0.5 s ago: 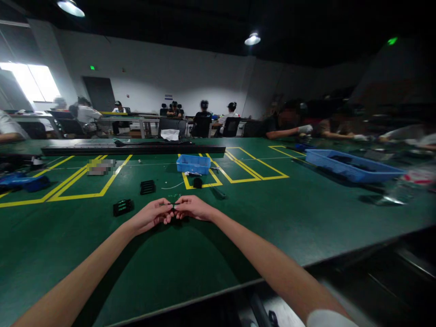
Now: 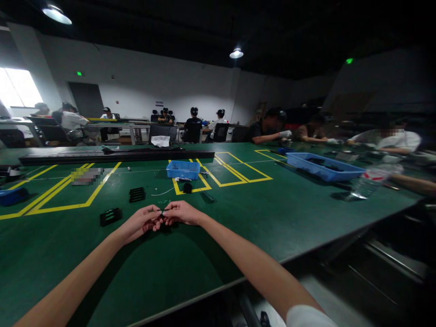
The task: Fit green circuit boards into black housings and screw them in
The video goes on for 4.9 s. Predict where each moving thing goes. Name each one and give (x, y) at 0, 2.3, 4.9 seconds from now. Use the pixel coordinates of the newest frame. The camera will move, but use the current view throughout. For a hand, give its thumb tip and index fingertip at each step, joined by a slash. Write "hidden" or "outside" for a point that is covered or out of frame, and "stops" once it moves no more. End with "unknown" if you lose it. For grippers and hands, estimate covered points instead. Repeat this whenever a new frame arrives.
left hand: (162, 212)/(161, 215) (164, 209)/(168, 208) (162, 208)/(165, 208)

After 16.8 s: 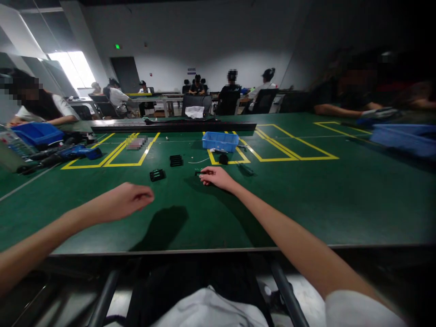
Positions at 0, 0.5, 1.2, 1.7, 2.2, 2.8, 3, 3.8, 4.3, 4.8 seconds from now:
black housing with green circuit board: (200, 174) (200, 178) (199, 181) (198, 183) stops
left hand: (168, 192)/(165, 192) (200, 178)/(201, 174) (198, 180)/(197, 181) (198, 181)/(196, 186) (198, 183)/(196, 187) stops
right hand: (201, 175)/(199, 175) (200, 178)/(200, 175) (199, 182)/(198, 180) (200, 183)/(197, 182) stops

